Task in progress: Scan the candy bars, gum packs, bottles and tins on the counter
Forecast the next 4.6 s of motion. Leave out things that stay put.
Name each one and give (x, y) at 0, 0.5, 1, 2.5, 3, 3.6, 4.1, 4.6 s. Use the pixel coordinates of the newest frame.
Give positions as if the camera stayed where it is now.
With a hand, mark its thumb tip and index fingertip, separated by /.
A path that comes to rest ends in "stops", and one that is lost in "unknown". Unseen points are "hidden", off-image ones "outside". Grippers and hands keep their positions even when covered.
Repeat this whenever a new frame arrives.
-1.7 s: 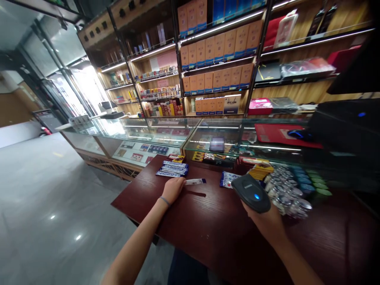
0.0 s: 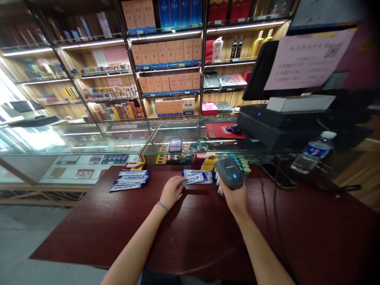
gray handheld barcode scanner: (229, 173) (232, 171) hidden (211, 182) (208, 184) (210, 182) (209, 182) hidden
blue and white candy bar: (196, 180) (202, 180) (202, 181) (189, 185) stops
blue and white candy bar: (126, 188) (126, 188) (126, 188) (126, 188) (128, 187) (147, 181) (168, 169) (160, 175)
left hand: (183, 185)/(188, 181) (193, 184)/(197, 184) (193, 185)/(197, 183) (129, 188)/(133, 183) (123, 192)/(126, 186) (140, 185)/(144, 185) (169, 170)/(170, 170) (161, 173)/(159, 174)

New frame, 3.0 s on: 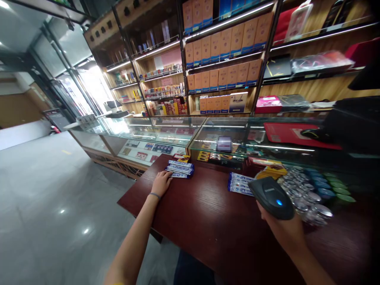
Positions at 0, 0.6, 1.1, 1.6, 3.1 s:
gray handheld barcode scanner: (271, 197) (275, 196) (273, 196) hidden (320, 196)
blue and white candy bar: (177, 175) (197, 174) (221, 168) (211, 171) (255, 189)
left hand: (171, 177)/(173, 173) (187, 176)/(190, 176) (218, 169)/(218, 169) (209, 170)/(206, 171) (237, 190)/(239, 187)
right hand: (256, 202)/(266, 206) (259, 199)/(267, 197) (261, 200)/(269, 194) unknown

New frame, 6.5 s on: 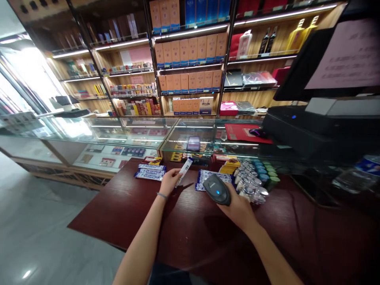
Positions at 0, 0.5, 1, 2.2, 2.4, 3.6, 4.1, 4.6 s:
gray handheld barcode scanner: (217, 189) (218, 190) (255, 180) (263, 181) (262, 181) (217, 193) (226, 191) (235, 189)
blue and white candy bar: (183, 171) (185, 169) (216, 188) (220, 186) (221, 186) hidden hidden hidden
blue and white candy bar: (148, 177) (148, 177) (148, 177) (148, 177) (148, 177) (148, 177) (151, 177) (173, 164)
left hand: (183, 173)/(183, 171) (182, 173)/(183, 171) (201, 185)/(205, 182) (214, 188)/(221, 187) (213, 189)/(221, 187) (144, 181)/(150, 172) (146, 179)/(152, 175) (172, 165)/(173, 161)
right hand: (220, 199)/(220, 185) (219, 200)/(219, 187) (244, 184)/(248, 182) (249, 183)/(252, 179) (248, 183)/(251, 180) (212, 201)/(215, 193) unknown

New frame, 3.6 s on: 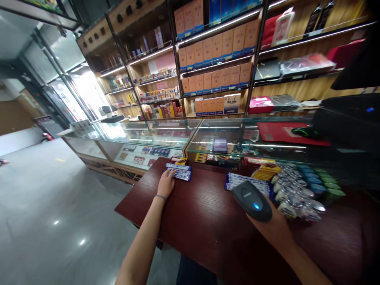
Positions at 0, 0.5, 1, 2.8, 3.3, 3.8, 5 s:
gray handheld barcode scanner: (252, 200) (263, 199) (276, 198) (308, 192) (308, 191) (297, 192) (250, 201)
blue and white candy bar: (179, 177) (178, 176) (200, 165) (255, 193) (255, 195) (252, 195) hidden
blue and white candy bar: hidden hidden (173, 175) (173, 175) (173, 175) (173, 175) (183, 179)
left hand: (172, 179)/(176, 171) (173, 178)/(178, 174) (200, 166)/(199, 162) (243, 195)/(249, 195) (242, 196)/(249, 196) (231, 191)/(237, 185) (174, 181)/(177, 177)

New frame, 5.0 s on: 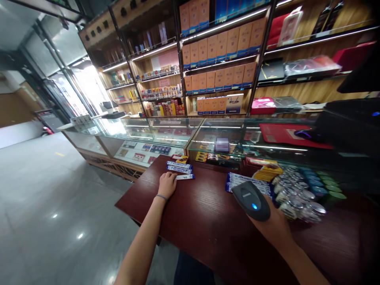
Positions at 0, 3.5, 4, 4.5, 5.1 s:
blue and white candy bar: (183, 177) (245, 197) hidden hidden hidden
left hand: (175, 179)/(177, 174) (202, 175)/(206, 170) (174, 168)/(177, 162) (176, 169)/(179, 165) (177, 170)/(180, 166)

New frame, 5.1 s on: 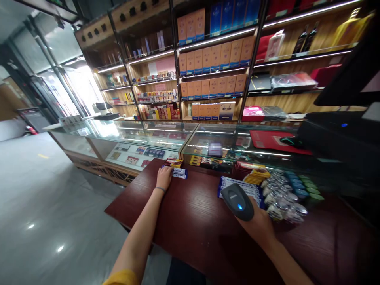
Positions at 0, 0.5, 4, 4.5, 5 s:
gray handheld barcode scanner: (237, 201) (240, 209) (242, 206) (249, 205) (255, 201)
blue and white candy bar: (177, 171) (187, 169) hidden hidden hidden
blue and white candy bar: (179, 176) (179, 176) (179, 176) (185, 171) (215, 175)
left hand: (171, 173)/(175, 169) (178, 170)/(182, 166) (171, 179)/(175, 173) (179, 173)/(182, 172) (209, 175)/(209, 175)
right hand: (237, 208)/(238, 199) (242, 212)/(239, 201) (242, 213)/(243, 201) (246, 211)/(248, 202) (252, 208)/(254, 197)

